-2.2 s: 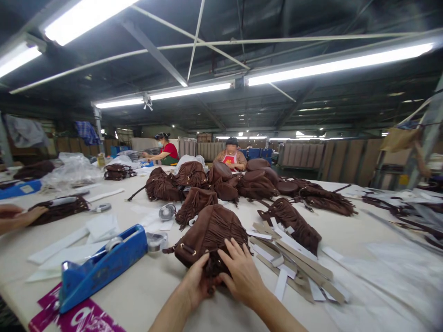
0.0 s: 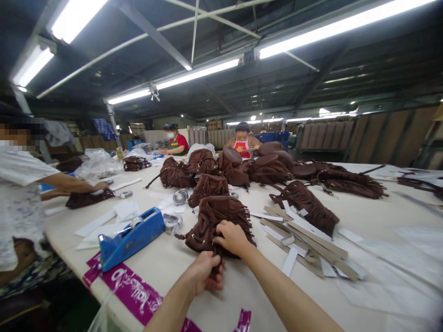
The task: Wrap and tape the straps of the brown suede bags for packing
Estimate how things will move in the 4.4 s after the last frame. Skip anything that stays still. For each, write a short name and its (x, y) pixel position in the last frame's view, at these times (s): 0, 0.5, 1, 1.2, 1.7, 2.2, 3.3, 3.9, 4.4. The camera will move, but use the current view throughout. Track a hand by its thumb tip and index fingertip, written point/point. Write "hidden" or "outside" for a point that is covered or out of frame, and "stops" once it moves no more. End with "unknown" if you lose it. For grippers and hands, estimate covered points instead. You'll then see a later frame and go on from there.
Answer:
white tissue paper sheet: hidden hidden hidden hidden (226, 307) (216, 277) (213, 274) (209, 269) (210, 269)
left hand: (222, 259)/(222, 262) (224, 258)/(227, 264) (220, 264)/(223, 271) (219, 259)/(222, 269) (215, 244)/(221, 255) (218, 255)/(215, 257) (213, 264)/(213, 258) (213, 263)/(212, 257) (205, 258)/(204, 259)
right hand: (219, 237)/(220, 236) outside unknown

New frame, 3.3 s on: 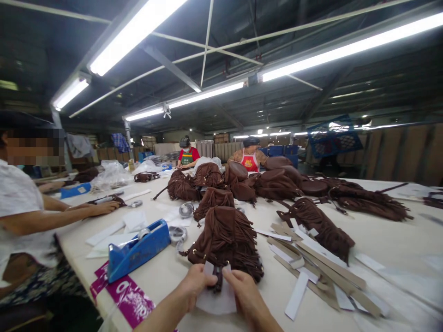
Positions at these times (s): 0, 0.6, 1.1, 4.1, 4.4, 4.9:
brown fringed suede bag: (226, 241) (224, 240) (225, 242) hidden (238, 237) (238, 238)
white tissue paper sheet: (217, 293) (213, 287) (215, 287) hidden (242, 287) (242, 290)
left hand: (217, 282)/(217, 276) (218, 281)/(216, 274) (209, 275)/(209, 276) unknown
right hand: (222, 271)/(225, 286) (217, 278)/(225, 284) (219, 274)/(225, 280) outside (255, 294)/(256, 285) (256, 289)/(253, 279)

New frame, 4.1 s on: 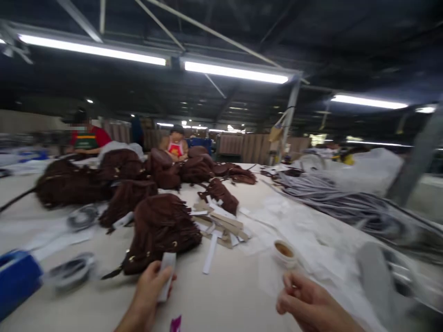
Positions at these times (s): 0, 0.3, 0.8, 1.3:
right hand: (277, 292)/(289, 292) (176, 286)/(177, 276) (178, 277)/(174, 270) (174, 276)/(180, 263)

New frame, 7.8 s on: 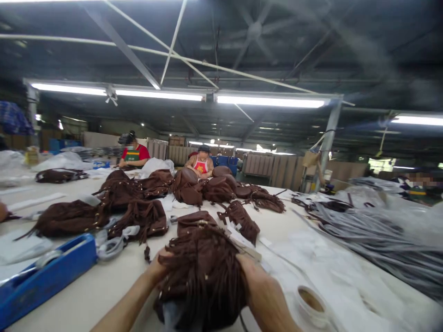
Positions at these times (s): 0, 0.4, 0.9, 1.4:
brown fringed suede bag: (202, 274) (209, 295) (209, 277) (208, 282)
left hand: (188, 255)/(188, 251) outside/(205, 327) (185, 314)/(207, 274) (217, 271)/(234, 262)
right hand: (247, 276)/(233, 258) (255, 296)/(241, 293) (255, 261)/(250, 256) (247, 268)/(241, 265)

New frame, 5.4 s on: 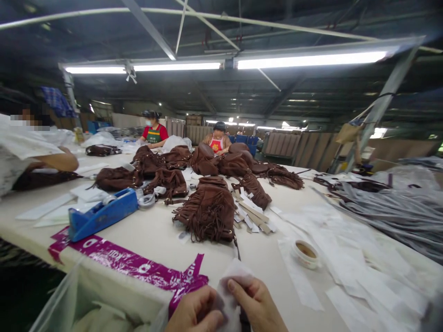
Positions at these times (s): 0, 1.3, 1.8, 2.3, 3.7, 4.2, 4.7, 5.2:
white tissue paper sheet: (232, 293) (203, 329) outside outside outside outside outside outside
left hand: (224, 319)/(222, 318) (211, 300)/(201, 318) outside outside outside outside stops
right hand: (225, 284)/(220, 291) outside/(243, 284) (209, 309)/(225, 265) (197, 327)/(209, 275) (203, 316)/(217, 269) (206, 309)/(220, 266) (206, 316)/(215, 270) (207, 306)/(217, 268)

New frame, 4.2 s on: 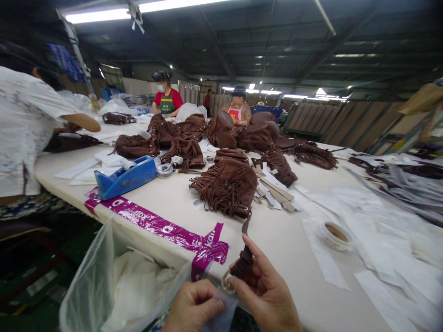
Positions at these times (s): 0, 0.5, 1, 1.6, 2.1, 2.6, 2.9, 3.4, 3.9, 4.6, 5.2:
white tissue paper sheet: (223, 312) (225, 310) (227, 310) (226, 309) (224, 307) (227, 309) (224, 309) (232, 299) (232, 294) (232, 290) (242, 284)
left hand: (226, 304)/(226, 314) (228, 306)/(224, 315) (229, 306)/(225, 315) (230, 302)/(224, 313) (229, 297)/(228, 309) (221, 294)/(227, 316) (223, 286)/(235, 304) (231, 278)/(240, 297) unknown
right hand: (232, 276)/(243, 237) (231, 280)/(238, 240) (234, 275)/(241, 239) (231, 280)/(236, 243) (230, 288)/(228, 250) (237, 273)/(229, 263) (230, 276)/(223, 268) (246, 295)/(244, 291) (243, 287)/(244, 286) (252, 276)/(255, 285) (253, 260)/(254, 268)

